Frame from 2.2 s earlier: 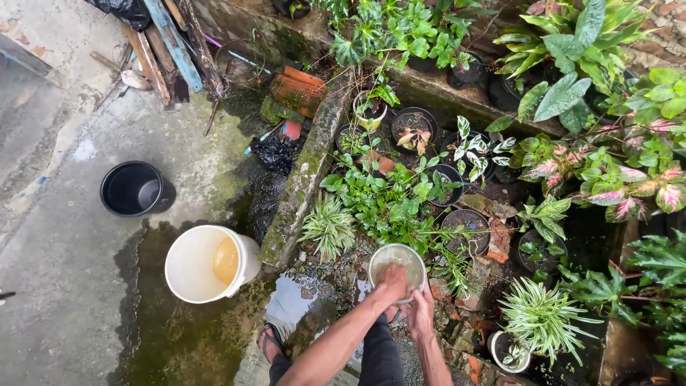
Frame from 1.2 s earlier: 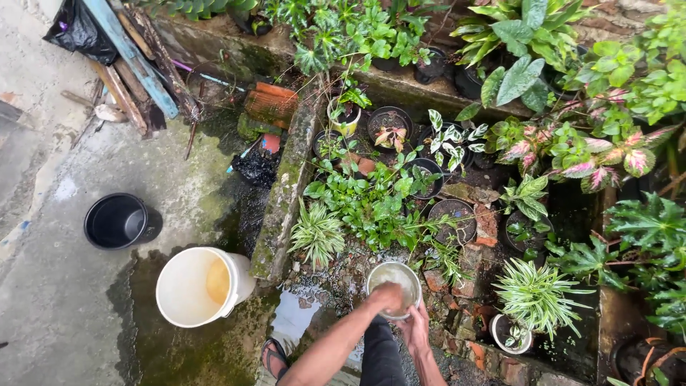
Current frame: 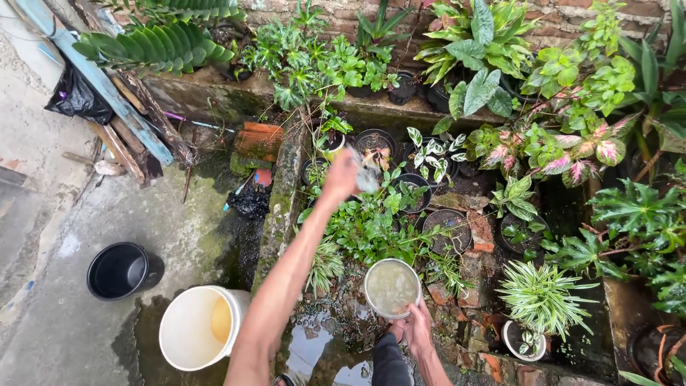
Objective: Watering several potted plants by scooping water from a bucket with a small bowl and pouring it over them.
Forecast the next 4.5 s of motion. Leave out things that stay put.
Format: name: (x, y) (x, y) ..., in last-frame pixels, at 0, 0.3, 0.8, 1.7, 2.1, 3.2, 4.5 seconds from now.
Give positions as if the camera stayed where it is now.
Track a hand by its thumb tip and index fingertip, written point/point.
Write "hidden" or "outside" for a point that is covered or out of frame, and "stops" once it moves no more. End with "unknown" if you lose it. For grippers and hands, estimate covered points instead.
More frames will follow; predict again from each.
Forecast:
small clear plastic bowl: (392, 288) (394, 290) (412, 303) (421, 305) (451, 315) (478, 331) (469, 325)
left hand: (352, 165)/(358, 158) (390, 256)/(395, 258) (421, 325)/(410, 328) (434, 326)/(425, 327) (464, 252)/(469, 250) (494, 337)/(501, 338) (474, 345)/(471, 345)
right hand: (405, 308)/(410, 288) (405, 309)/(418, 286) (423, 321)/(428, 305) (432, 325)/(438, 309) (455, 339)/(465, 321) (482, 356)/(493, 341) (477, 345)/(479, 334)

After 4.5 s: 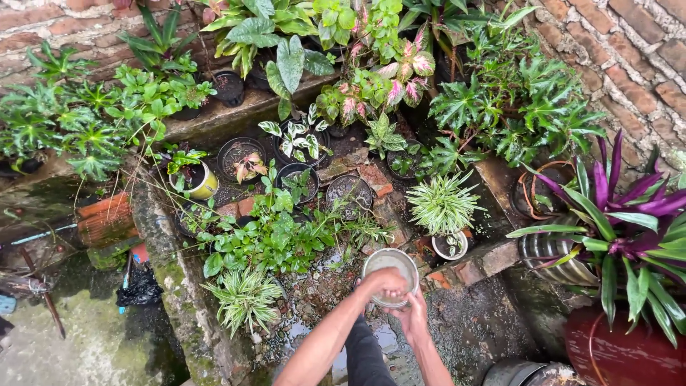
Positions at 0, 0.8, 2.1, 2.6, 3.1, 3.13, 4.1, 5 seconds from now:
small clear plastic bowl: (390, 278) (396, 281) (373, 272) (364, 277) (360, 275) (360, 276) (355, 278) (335, 286)
left hand: (402, 292)/(400, 294) (386, 290)/(382, 292) (361, 247)/(366, 251) (367, 290)/(363, 292) (343, 249)/(345, 252) (331, 247)/(332, 247) (302, 231)/(302, 224) (291, 260)/(295, 261)
right hand: (403, 292)/(402, 279) (406, 300)/(408, 283) (385, 288)/(385, 270) (379, 289)/(377, 285) (374, 292)/(375, 270) (374, 291)/(375, 269) (369, 294)/(369, 272) (352, 302)/(351, 277)

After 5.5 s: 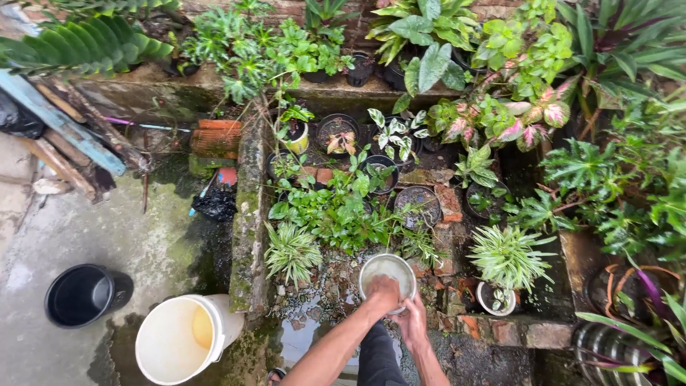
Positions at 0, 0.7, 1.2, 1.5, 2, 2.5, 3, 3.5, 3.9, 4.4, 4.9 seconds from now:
small clear plastic bowl: (387, 283) (422, 286) (395, 282) (398, 278) (385, 282) (376, 273) (357, 282) (361, 276) (356, 285) (363, 278) (351, 280)
left hand: (393, 288)/(389, 301) (419, 259)/(423, 263) (405, 292)/(402, 296) (394, 222)/(393, 220) (395, 301)/(388, 305) (355, 248)/(358, 249) (368, 294)/(367, 297) (347, 274)/(349, 275) (360, 301)/(357, 305) (314, 266)/(312, 263) (352, 293)/(349, 298)
right hand: (399, 303)/(404, 280) (431, 306)/(434, 291) (407, 298)/(410, 281) (407, 298)/(411, 279) (398, 297)/(406, 279) (389, 291)/(390, 274) (372, 295)/(378, 272) (374, 289)/(376, 270) (371, 300)/(371, 281) (378, 296)/(380, 274) (365, 296)/(373, 273)

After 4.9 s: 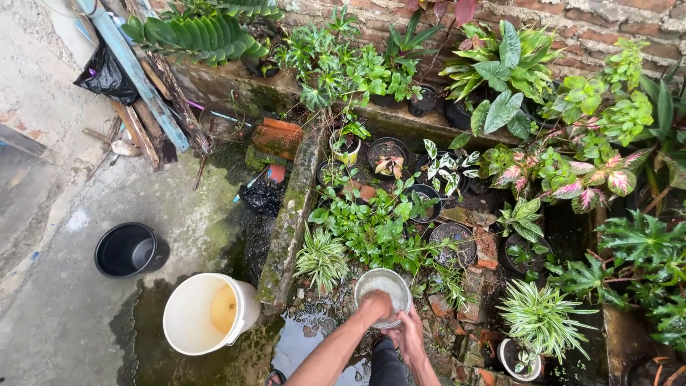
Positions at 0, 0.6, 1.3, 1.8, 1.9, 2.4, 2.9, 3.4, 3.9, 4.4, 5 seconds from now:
small clear plastic bowl: (383, 297) (385, 274) (406, 290) (414, 293) (415, 298) (437, 290) (434, 300) (462, 290) (437, 300) (495, 319) (486, 332)
left hand: (381, 310)/(377, 313) (383, 243)/(385, 258) (413, 219)/(412, 214) (414, 289)/(417, 306) (412, 316)/(407, 319) (464, 202)/(462, 199) (427, 317)/(419, 317) (533, 207)/(538, 208) (431, 318)/(426, 319) (566, 234)/(566, 227) (489, 351)/(480, 353)
right hand: (395, 316)/(404, 295) (396, 291)/(409, 270) (417, 308)/(431, 289) (423, 311)/(445, 296) (421, 318)/(446, 302) (444, 308)/(461, 296) (438, 321)/(461, 307) (466, 310)/(481, 297) (442, 321)/(458, 306) (498, 338)/(514, 331) (493, 351)/(497, 342)

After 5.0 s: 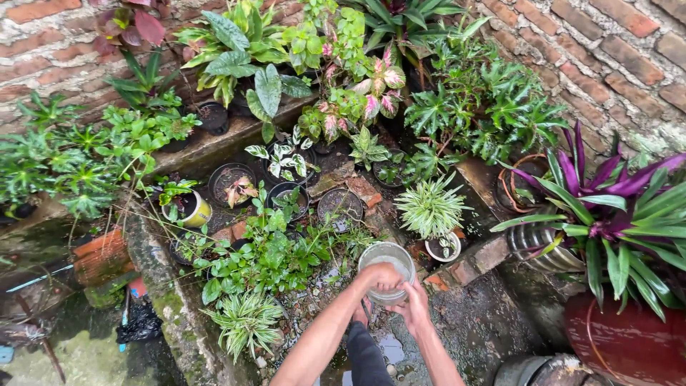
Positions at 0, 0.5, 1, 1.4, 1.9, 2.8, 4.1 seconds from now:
small clear plastic bowl: (386, 272) (358, 261) (324, 279) (302, 275) (295, 290) (294, 304) (305, 296)
left hand: (399, 283)/(396, 290) (337, 239)/(342, 245) (337, 280)/(338, 286) (214, 248)/(225, 248) (311, 299)/(309, 306) (301, 312)/(303, 315) (310, 299)/(314, 300)
right hand: (399, 283)/(399, 272) (369, 274)/(383, 247) (335, 286)/(351, 258) (313, 282)/(329, 252) (308, 298)/(321, 263) (305, 308)/(316, 274) (316, 301)/(329, 270)

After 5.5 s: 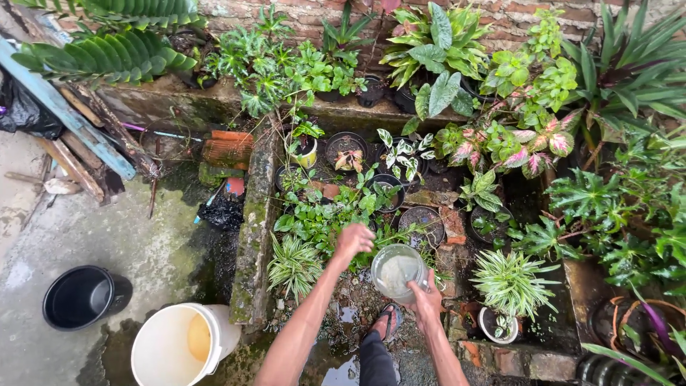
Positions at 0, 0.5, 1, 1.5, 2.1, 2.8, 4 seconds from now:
small clear plastic bowl: (399, 272) (406, 286) (420, 280) (422, 287) (413, 273) (408, 250) (381, 257)
left hand: (365, 230)/(371, 235) (407, 305)/(404, 307) (415, 264)/(420, 266) (424, 295)/(423, 300) (413, 271)/(409, 277) (403, 128)/(397, 116) (363, 212)/(361, 220)
right hand: (406, 284)/(432, 270) (415, 296)/(440, 283) (427, 294)/(451, 280) (429, 300)/(454, 288) (421, 285)/(445, 272) (419, 262)/(440, 250) (391, 268)/(412, 253)

